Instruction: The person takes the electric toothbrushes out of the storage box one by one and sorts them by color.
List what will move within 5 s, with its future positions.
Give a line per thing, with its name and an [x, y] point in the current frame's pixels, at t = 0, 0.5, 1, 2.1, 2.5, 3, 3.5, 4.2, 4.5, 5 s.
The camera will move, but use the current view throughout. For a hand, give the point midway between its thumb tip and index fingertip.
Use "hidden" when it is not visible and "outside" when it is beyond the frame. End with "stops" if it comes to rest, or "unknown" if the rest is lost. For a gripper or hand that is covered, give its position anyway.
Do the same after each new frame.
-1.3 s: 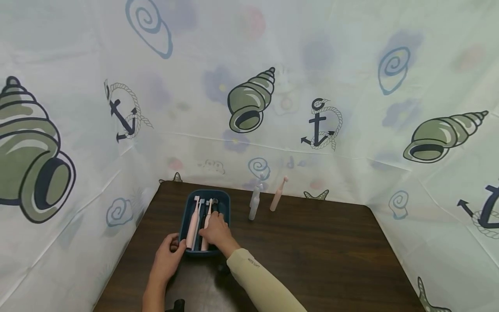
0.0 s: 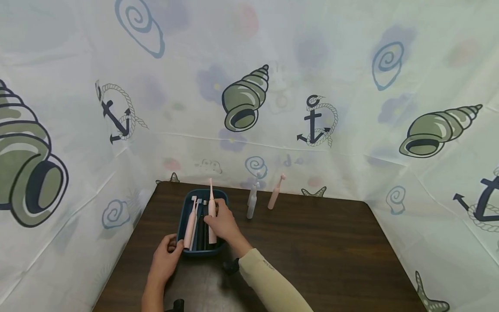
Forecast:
pink electric toothbrush: [212, 213] [229, 203] [250, 201] [279, 197] [277, 200] [274, 203] stops
right hand: [203, 208] [221, 199] [243, 195] [272, 194] [270, 200] [267, 202] [266, 204] [265, 205] [265, 204] [275, 199]

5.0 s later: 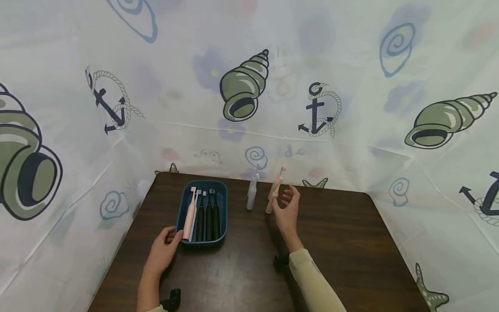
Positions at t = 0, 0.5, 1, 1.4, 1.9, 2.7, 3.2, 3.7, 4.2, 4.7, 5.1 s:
black electric toothbrush: [215, 217] [215, 217] [215, 217] [215, 217] [215, 217] [213, 202] [212, 202] [212, 202] [211, 199] [211, 195] [218, 196]
right hand: [275, 191] [273, 194] [252, 198] [228, 201] [206, 207] [203, 217] [203, 217] [202, 217] [202, 214] [204, 205] [211, 202]

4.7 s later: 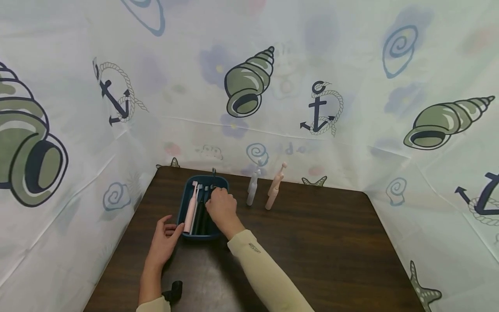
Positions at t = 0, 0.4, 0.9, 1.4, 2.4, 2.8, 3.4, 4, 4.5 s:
black electric toothbrush: [213, 190] [220, 191] [230, 187] [240, 188] [263, 198] [276, 197] [291, 191] [293, 187] [294, 184]
right hand: [206, 200] [213, 197] [223, 187] [232, 189] [255, 196] [268, 196] [282, 191] [285, 186] [286, 183]

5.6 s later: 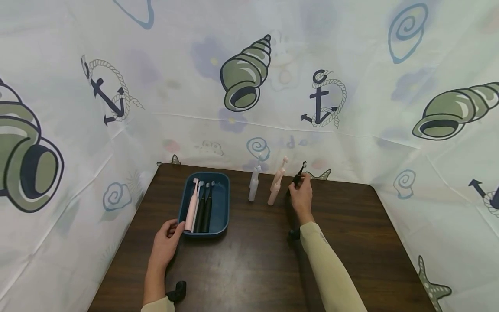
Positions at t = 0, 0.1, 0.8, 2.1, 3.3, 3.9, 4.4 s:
black electric toothbrush: [208, 209] [208, 209] [208, 209] [208, 209] [208, 209] [214, 199] [213, 199]
left hand: [176, 220] [175, 220] [176, 219] [176, 220] [181, 208] [180, 216] [180, 217]
right hand: [289, 178] [289, 178] [290, 180] [258, 186] [208, 195] [203, 209] [203, 211]

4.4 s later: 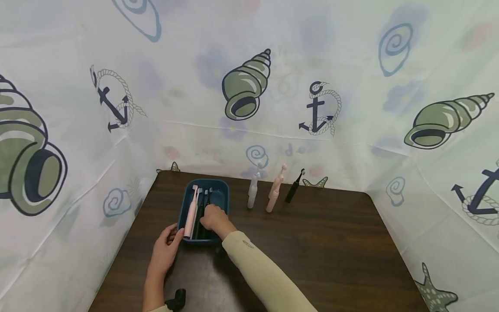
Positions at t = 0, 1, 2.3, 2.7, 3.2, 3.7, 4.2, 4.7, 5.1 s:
black electric toothbrush: [207, 210] [207, 205] [228, 194] [244, 196] [267, 198] [282, 199] [295, 199] stops
right hand: [199, 220] [201, 209] [219, 197] [235, 200] [258, 198] [273, 200] [285, 199] stops

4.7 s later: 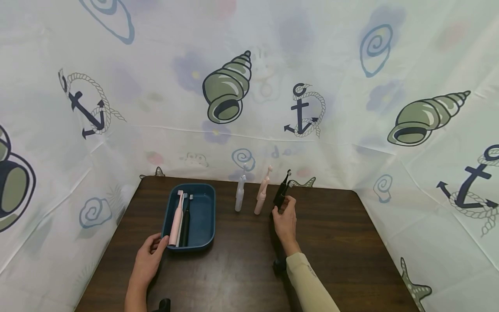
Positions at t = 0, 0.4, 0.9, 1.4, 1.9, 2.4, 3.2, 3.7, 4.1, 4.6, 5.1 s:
right hand: [273, 201] [274, 200] [275, 199] [274, 202] [275, 203] [275, 213] [193, 217] [175, 223] [177, 220] stops

